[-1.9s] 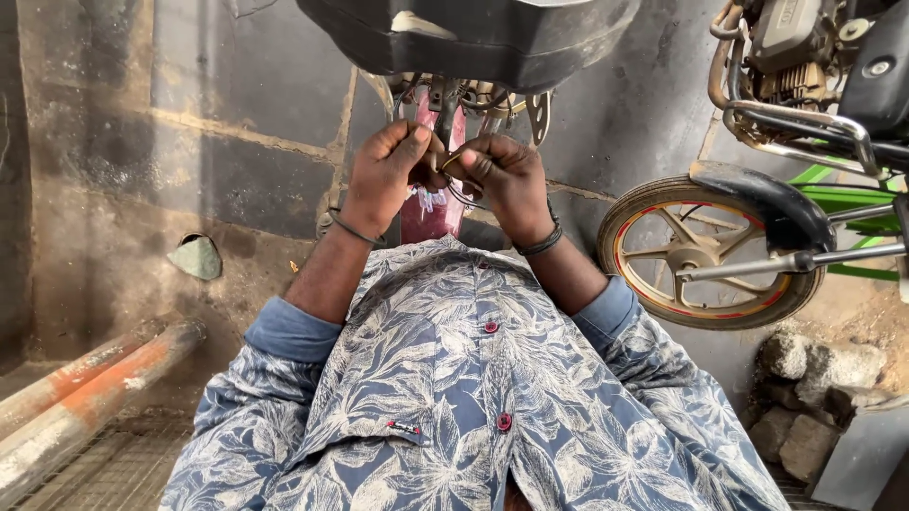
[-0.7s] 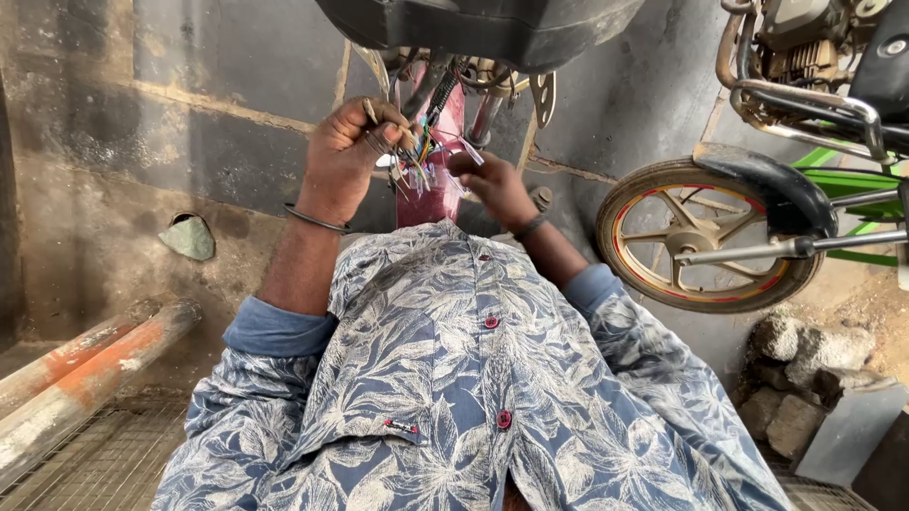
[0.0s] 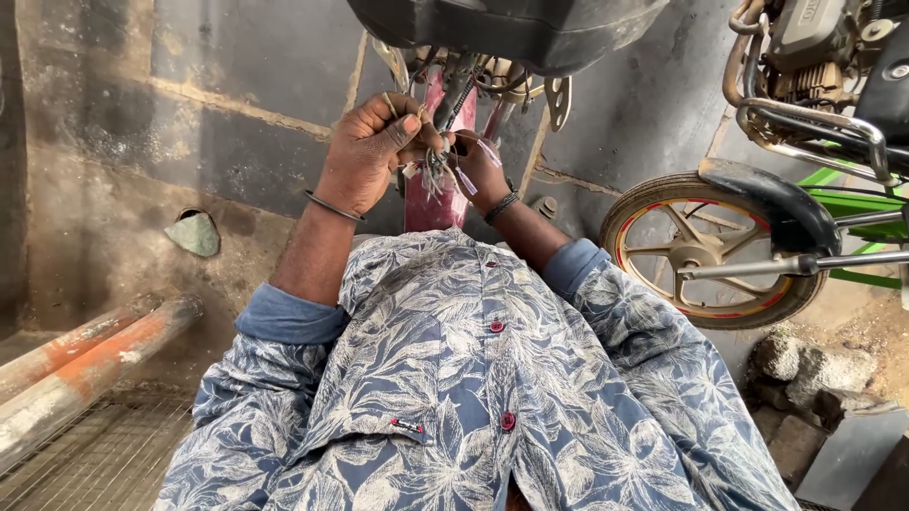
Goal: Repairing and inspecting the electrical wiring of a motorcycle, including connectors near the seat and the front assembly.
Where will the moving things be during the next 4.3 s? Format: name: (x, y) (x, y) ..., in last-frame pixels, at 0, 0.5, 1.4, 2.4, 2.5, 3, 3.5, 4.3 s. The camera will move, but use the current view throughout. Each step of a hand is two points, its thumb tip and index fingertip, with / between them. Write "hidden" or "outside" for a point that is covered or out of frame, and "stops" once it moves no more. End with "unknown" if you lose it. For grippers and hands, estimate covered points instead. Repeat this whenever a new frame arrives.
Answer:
multicolored wiring harness with connectors: (440, 156) (450, 158) (451, 159) (456, 154) stops
left hand: (412, 119)/(419, 115) (407, 108)/(414, 109) (439, 190)/(439, 177) (450, 156)/(456, 147) (460, 162)/(456, 144) (461, 175)/(454, 141) (449, 176)/(456, 148) (431, 174)/(447, 156)
right hand: (441, 150)/(443, 140) (480, 156)/(471, 157) (476, 171)/(472, 157) (478, 179)/(472, 173) (472, 178)/(471, 177) (473, 169)/(476, 175) (488, 170)/(483, 172) (479, 175)/(482, 177)

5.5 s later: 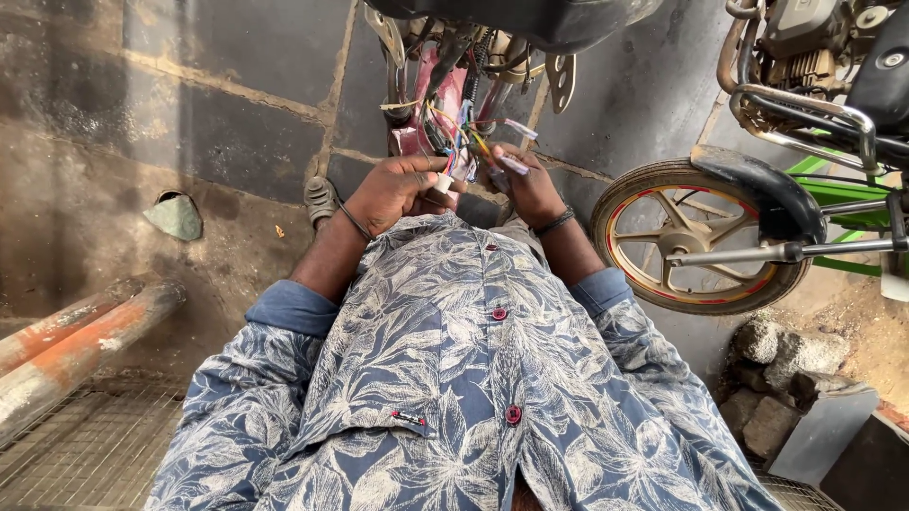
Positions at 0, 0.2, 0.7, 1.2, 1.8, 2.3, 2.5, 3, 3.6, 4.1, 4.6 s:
multicolored wiring harness with connectors: (454, 142) (449, 141) (441, 137) (439, 133) (448, 135) (475, 142) (474, 139) (471, 132) stops
left hand: (432, 170)/(452, 163) (441, 175)/(447, 170) (453, 182)/(447, 170) (393, 106)/(395, 88) (484, 191)/(495, 176) (498, 39)/(472, 13) (504, 34)/(490, 30) (491, 56)/(500, 41) (498, 66)/(498, 48) (495, 66)/(491, 48) (494, 67)/(485, 56)
right hand: (496, 151)/(479, 149) (502, 175)/(515, 178) (479, 139)/(462, 99) (480, 125)/(477, 119) (470, 118)/(460, 115) (479, 116)/(474, 109) (481, 112)/(475, 93) (488, 121)/(472, 115) (478, 115)/(492, 127) (476, 110)/(485, 120) (481, 110)/(488, 108)

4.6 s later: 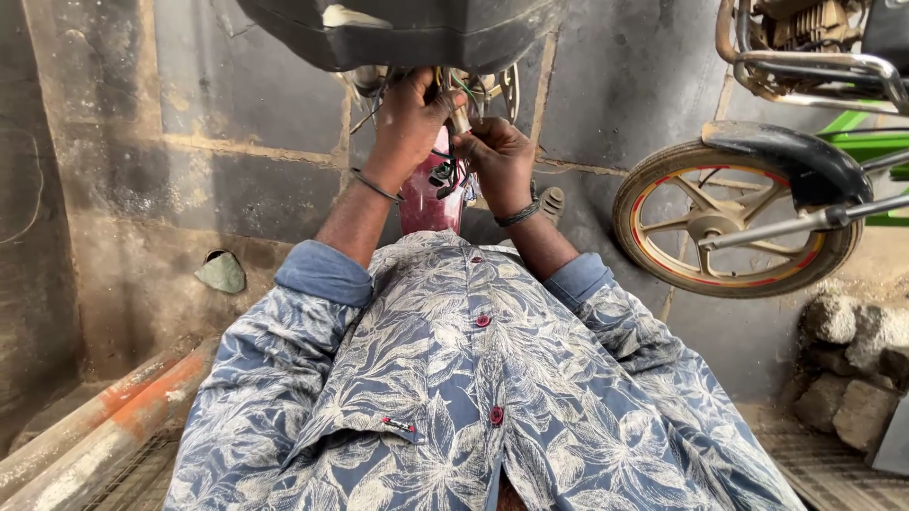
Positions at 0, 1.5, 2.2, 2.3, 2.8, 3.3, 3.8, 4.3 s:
multicolored wiring harness with connectors: (453, 156) (451, 155) (443, 157) (441, 153) (436, 154) (433, 154) (448, 153) (440, 164)
left hand: (461, 95)/(453, 87) (455, 95)/(453, 91) (457, 97)/(453, 98) (452, 100)/(446, 104) (434, 133)/(433, 96) (437, 111)/(430, 77) (438, 92)/(430, 87) (444, 89)/(450, 87)
right hand: (458, 136)/(465, 132) (452, 131)/(465, 120) (452, 127)/(470, 90) (444, 131)/(466, 93) (449, 126)/(450, 89) (459, 136)/(462, 123) (474, 129)/(457, 99) (482, 117)/(472, 101)

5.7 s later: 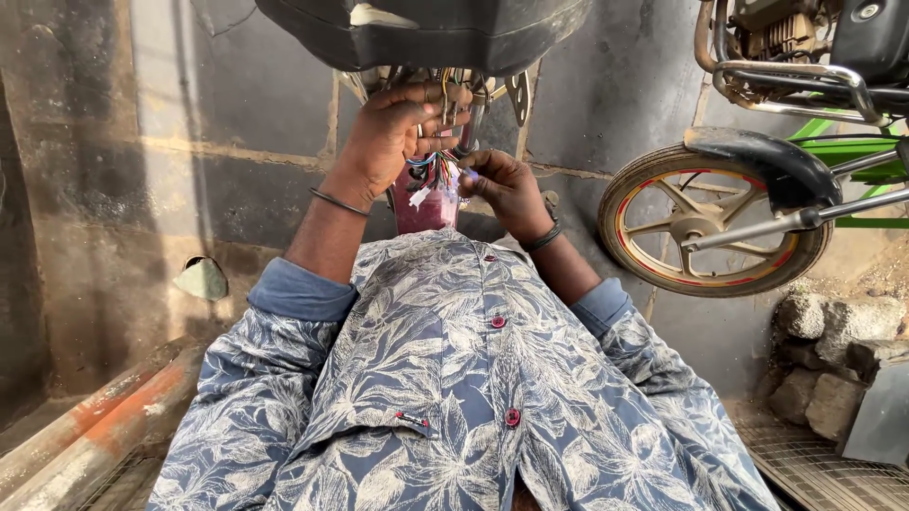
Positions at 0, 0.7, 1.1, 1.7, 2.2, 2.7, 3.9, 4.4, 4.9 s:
multicolored wiring harness with connectors: (440, 165) (450, 164) (446, 158) (460, 170) (447, 165) (448, 162) (452, 162) (455, 158) (461, 154)
left hand: (426, 104)/(450, 87) (440, 99)/(448, 87) (432, 103)/(435, 109) (472, 109)/(473, 110) (448, 122)/(453, 102) (457, 116)/(454, 109) (459, 111)/(447, 109) (457, 118)/(441, 114) (452, 119)/(459, 107)
right hand: (466, 181)/(460, 167) (481, 142)/(471, 142) (467, 123)/(457, 115) (491, 143)/(480, 139) (471, 157)/(463, 142) (464, 161)/(460, 158) (467, 144)/(461, 143) (472, 139)/(465, 132) (480, 138)/(473, 137)

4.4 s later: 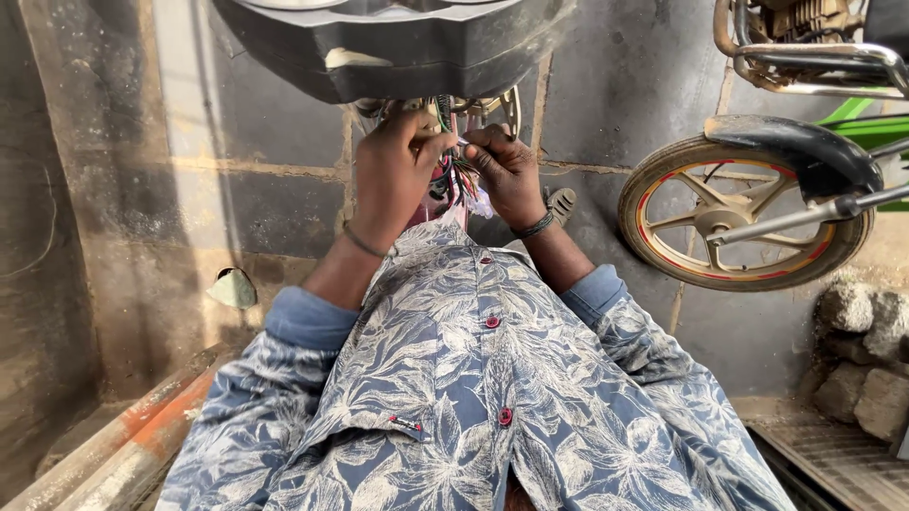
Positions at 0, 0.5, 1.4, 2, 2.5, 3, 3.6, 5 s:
left hand: (449, 135)/(433, 133) (445, 136)/(452, 124) (447, 143)/(449, 133) (448, 145)/(451, 129) (417, 140)/(425, 119) (419, 138)/(418, 102) (425, 126)/(427, 113) (444, 116)/(457, 110)
right hand: (468, 152)/(462, 146) (477, 151)/(471, 149) (466, 151)/(464, 149) (468, 146)/(462, 144) (481, 168)/(472, 163) (479, 176)/(468, 159) (476, 170)/(469, 154) (457, 205)/(460, 206)

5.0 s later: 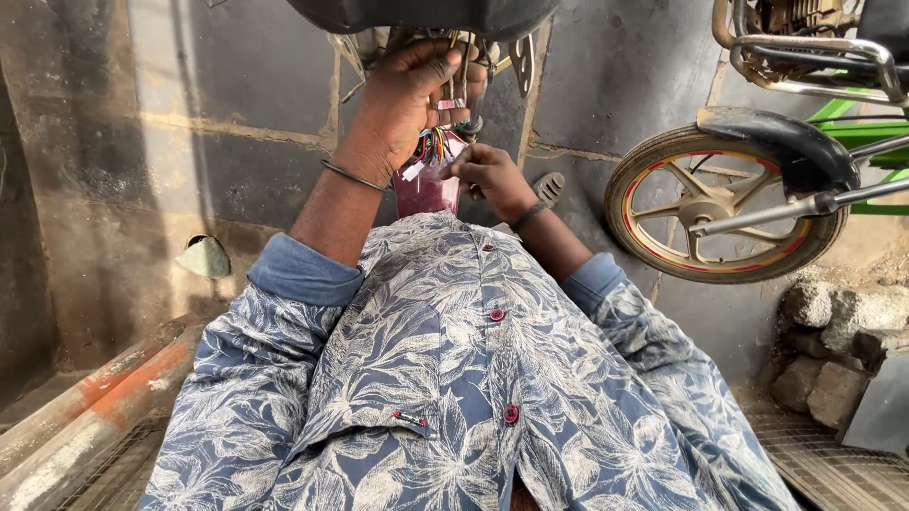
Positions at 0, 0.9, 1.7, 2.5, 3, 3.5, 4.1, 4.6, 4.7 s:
multicolored wiring harness with connectors: (442, 142) (447, 132) (450, 140) (439, 138) (447, 138) (454, 129) stops
left hand: (453, 54)/(466, 51) (441, 52)/(452, 43) (464, 64)/(465, 62) (441, 54)/(458, 46) (450, 71)/(460, 68) (466, 75)/(462, 65) (460, 72)/(457, 66) stops
right hand: (453, 167)/(457, 168) (504, 134)/(489, 132) (474, 112)/(470, 107) (453, 136)/(449, 132) (467, 127)/(461, 118) (475, 117)/(476, 112) (472, 111)/(474, 104) stops

